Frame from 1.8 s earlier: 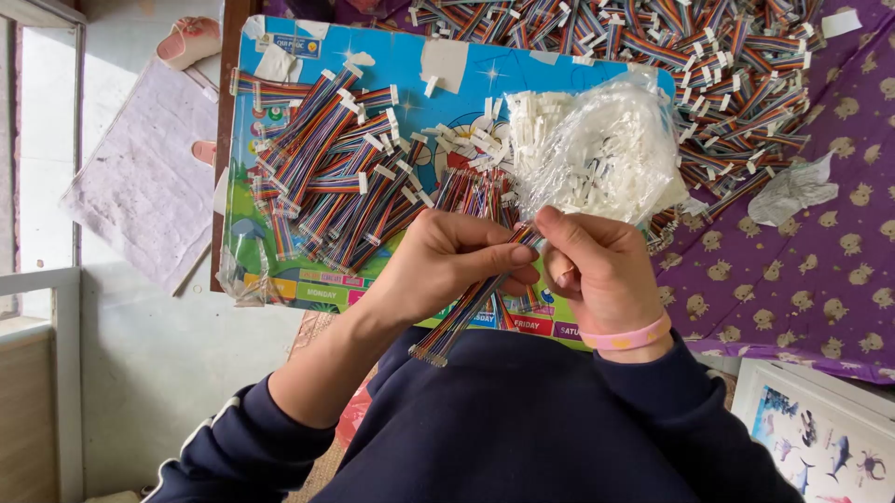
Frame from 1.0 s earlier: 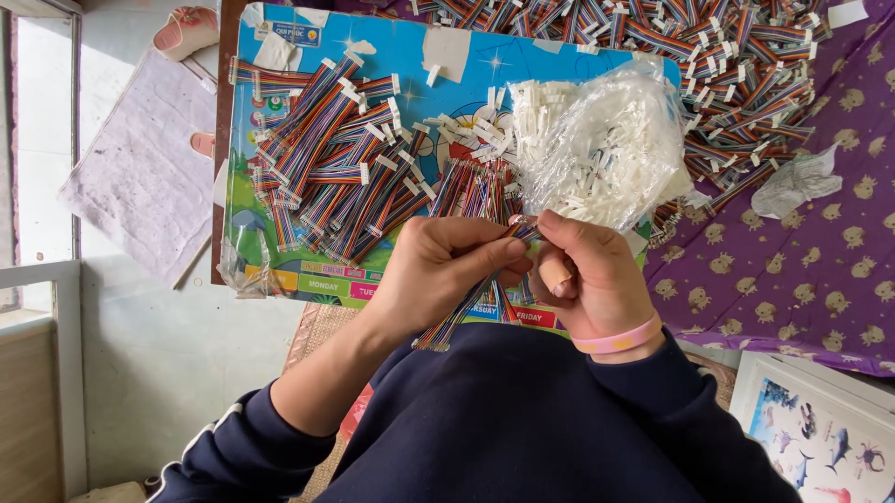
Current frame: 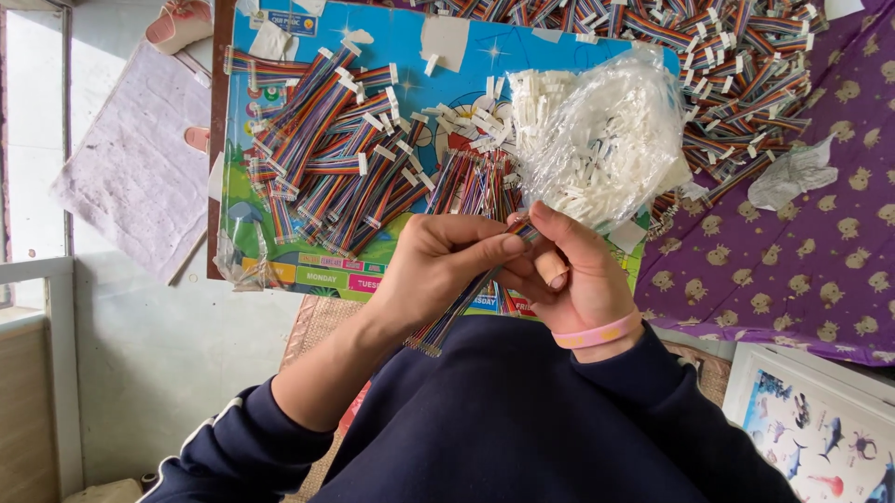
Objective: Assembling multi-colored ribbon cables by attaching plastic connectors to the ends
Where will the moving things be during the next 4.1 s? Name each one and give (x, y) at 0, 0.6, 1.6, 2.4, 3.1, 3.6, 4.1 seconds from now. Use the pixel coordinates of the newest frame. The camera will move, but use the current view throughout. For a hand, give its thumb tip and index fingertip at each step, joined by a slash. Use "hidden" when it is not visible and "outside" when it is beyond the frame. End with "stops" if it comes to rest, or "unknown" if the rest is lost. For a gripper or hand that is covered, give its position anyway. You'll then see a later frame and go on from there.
multi-colored ribbon cable: (468, 291) (440, 307) (440, 318) (443, 315) (456, 306) (510, 290) (526, 243)
small white plastic connector: hidden (535, 267) (514, 279) (518, 280) (519, 282) (506, 282) (561, 251)
left hand: (534, 244)/(538, 256) (495, 269)/(496, 277) (501, 297)/(503, 301) (496, 301)/(500, 302) (493, 293)/(492, 307) (486, 295)/(490, 308) (560, 266)/(555, 273)
right hand: (534, 203)/(518, 236) (526, 265)/(511, 223) (522, 281)/(506, 266) (526, 275)/(510, 261) (515, 278)/(511, 277) (496, 286)/(496, 280) (590, 275)/(591, 263)

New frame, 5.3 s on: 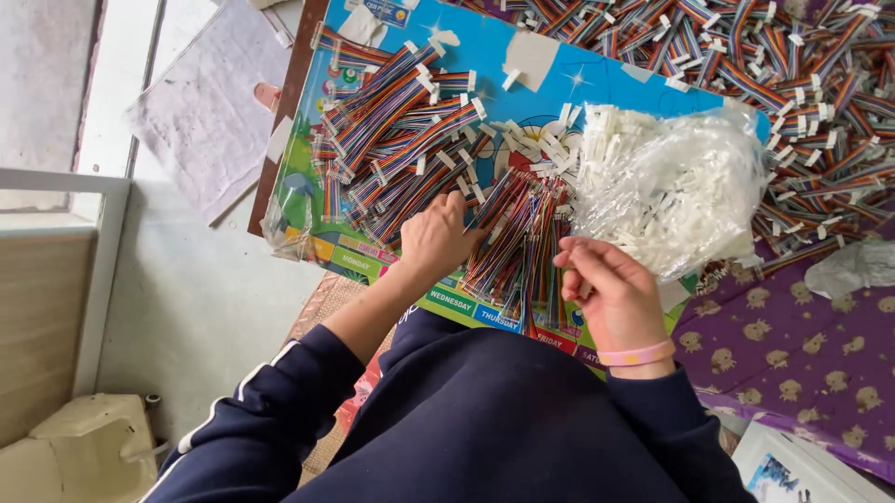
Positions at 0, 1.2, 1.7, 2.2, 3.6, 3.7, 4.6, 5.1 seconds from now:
multi-colored ribbon cable: (489, 205) (518, 186) (551, 172) (535, 199) (498, 305) (498, 308) (490, 314) (499, 309)
small white plastic connector: hidden (560, 299) hidden hidden (603, 300) (598, 301) hidden hidden
left hand: (484, 239)/(459, 222) (550, 236)/(534, 251) (570, 251)/(572, 280) (560, 223)/(566, 244) (562, 268)/(562, 293) (567, 270)/(568, 298) (564, 274)/(560, 302) (566, 274)/(567, 298)
right hand: (578, 252)/(568, 241) (557, 250)/(523, 268) (550, 274)/(551, 293) (545, 296)/(566, 327) (581, 234)/(569, 240) (580, 236)/(566, 239) (566, 239)/(551, 243) (574, 236)/(558, 238)

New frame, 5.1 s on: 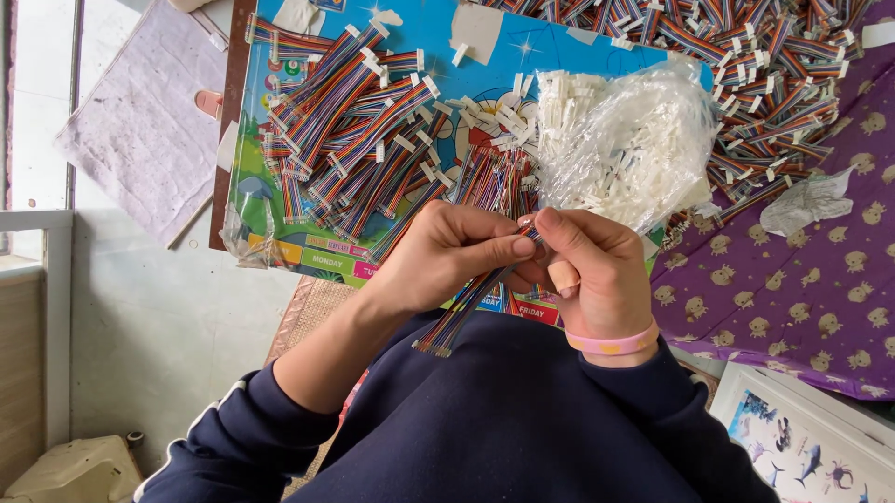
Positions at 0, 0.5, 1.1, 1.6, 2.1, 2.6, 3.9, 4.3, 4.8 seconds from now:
multi-colored ribbon cable: (478, 288) (471, 298) (451, 274) (445, 298) (424, 292) (423, 291) (441, 294) (517, 268) (417, 202)
small white plastic connector: hidden hidden (549, 255) (526, 269) (514, 276) (514, 279) (521, 279) (532, 262) (482, 170)
left hand: (544, 249)/(545, 273) (540, 253)/(534, 273) (507, 230)/(510, 248) (512, 281)/(515, 290) (491, 292)/(492, 295) (490, 292)/(493, 298) (499, 290)/(496, 309) (515, 264)/(509, 287) (470, 186)/(473, 197)
right hand: (550, 213)/(534, 216) (534, 217)/(518, 221) (551, 254)/(531, 191) (518, 288)/(505, 250) (529, 281)/(513, 261) (529, 279)/(513, 263) (519, 284)/(519, 273) (527, 266)/(528, 252) (561, 203)/(552, 198)

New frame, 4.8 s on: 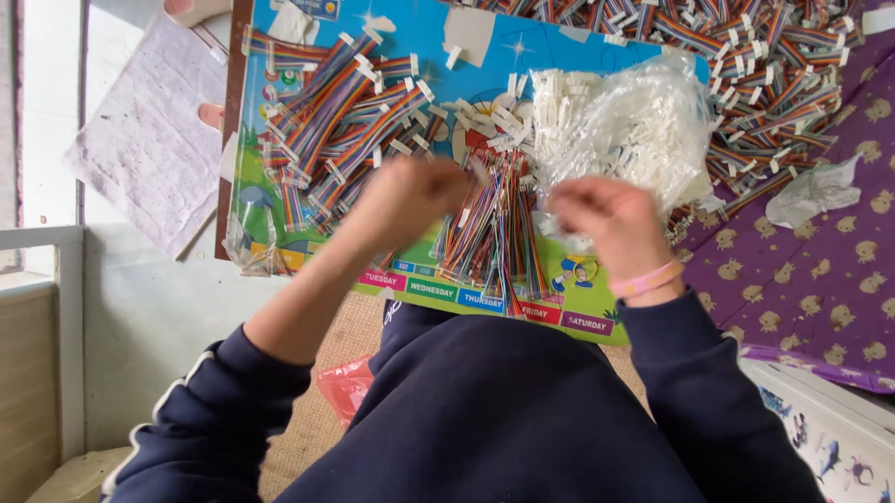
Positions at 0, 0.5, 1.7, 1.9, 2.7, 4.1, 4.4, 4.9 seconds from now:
multi-colored ribbon cable: (413, 203) (359, 145) stops
multi-colored ribbon cable: hidden (458, 195) (487, 167) (507, 156) (522, 140) (492, 168) (497, 186) (496, 262)
small white plastic connector: (477, 169) (411, 124) stops
handful of white plastic connectors: hidden hidden (645, 168) (642, 162) (573, 238) (566, 259) (571, 277) (585, 249)
left hand: (467, 186)/(471, 197) (457, 234)/(438, 226) (474, 178)/(468, 168) (480, 173)/(489, 156) (539, 228)/(530, 157) (510, 167)/(524, 182) (509, 170)/(516, 195) (541, 208)/(541, 224)
right hand: (559, 200)/(550, 195) (549, 182)/(576, 144) (654, 137)/(647, 123) (650, 127)/(650, 105) (531, 234)/(529, 243) (512, 257)/(528, 273) (520, 282)/(533, 297) (564, 240)/(569, 274)

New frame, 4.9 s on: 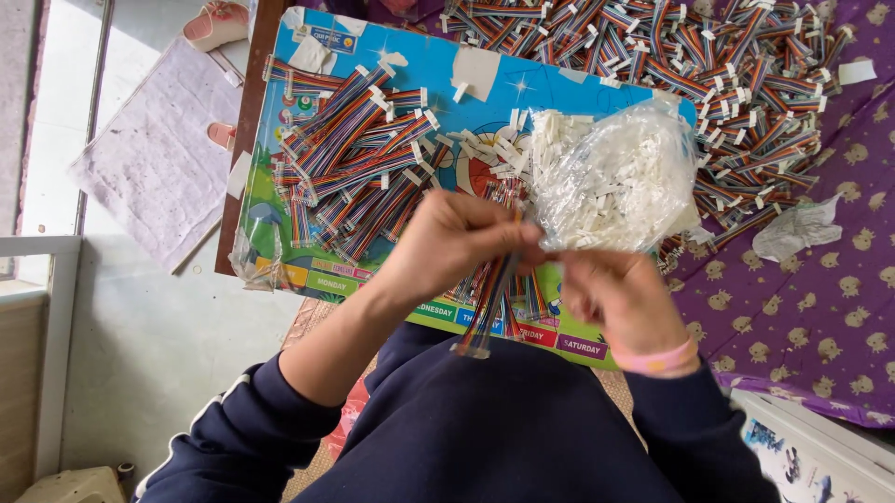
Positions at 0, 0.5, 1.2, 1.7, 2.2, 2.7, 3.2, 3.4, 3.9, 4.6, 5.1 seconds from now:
multi-colored ribbon cable: (495, 279) (492, 304) (484, 308) (467, 281) (468, 292) (471, 303) (452, 301) (451, 301) (449, 297) (451, 292) (519, 262)
small white plastic connector: hidden hidden hidden hidden (532, 246) (538, 280) (537, 282) (536, 282) (536, 275) (539, 263) (537, 260)
handful of white plastic connectors: (578, 270) (593, 240) (587, 248) (569, 289) (568, 279) (581, 312) (596, 308) (596, 308) (595, 309) (579, 308) (572, 308)
left hand: (538, 230)/(537, 245) (548, 261)/(540, 286) (545, 265)/(522, 299) (520, 245)/(525, 263) (523, 274)/(525, 284) (529, 294)/(529, 305) (516, 298)/(517, 305) (515, 301)/(516, 305) (512, 291)/(516, 297) (526, 281)/(528, 299) (521, 273)/(516, 295)
right hand: (559, 261)/(563, 294) (545, 234)/(536, 228) (526, 229)/(521, 229) (543, 215)/(531, 237) (549, 245)/(536, 232) (538, 281)/(522, 269) (549, 283)/(536, 268) (547, 284)/(533, 270) (542, 273)/(529, 267) (536, 271)/(536, 266) (533, 266)/(532, 259)

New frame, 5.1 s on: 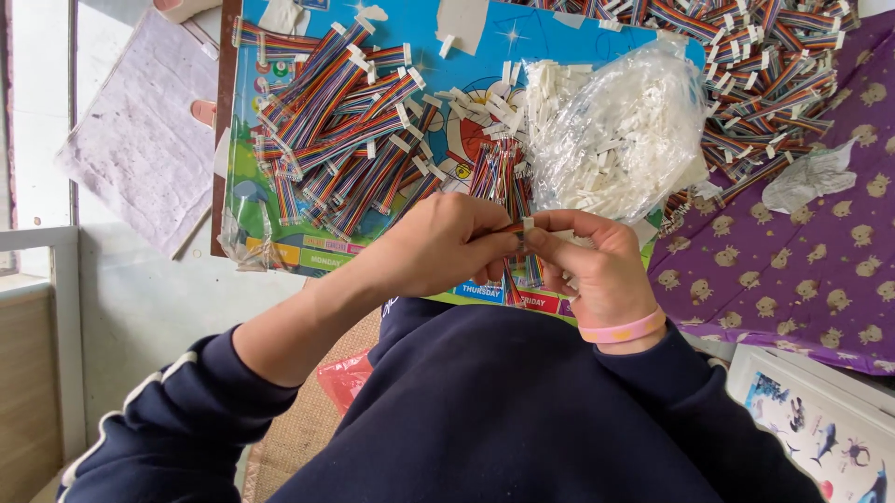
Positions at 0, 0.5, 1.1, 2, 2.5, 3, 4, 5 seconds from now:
multi-colored ribbon cable: (509, 232) (410, 207) (334, 138) stops
multi-colored ribbon cable: hidden hidden (469, 202) (509, 189) (532, 173) (492, 246) (481, 264) (476, 262)
small white plastic connector: (527, 228) (480, 175) (352, 81) stops
handful of white plastic connectors: (571, 277) (565, 269) (526, 272) (559, 295) (568, 266) (604, 277) (578, 253) (577, 263)
left hand: (515, 243)/(511, 266) (459, 192)/(466, 207) (469, 227)/(454, 235) (526, 234)/(540, 241) (532, 241)/(532, 262) (544, 189)/(545, 200) (545, 228)/(543, 251) (540, 224)/(538, 247)
right hand: (527, 235)/(527, 227) (526, 210)/(518, 204) (501, 236)/(499, 250) (532, 257)/(526, 270) (528, 265)/(531, 273) (565, 228)/(556, 249) (549, 193)/(544, 208) (549, 199)/(541, 225)

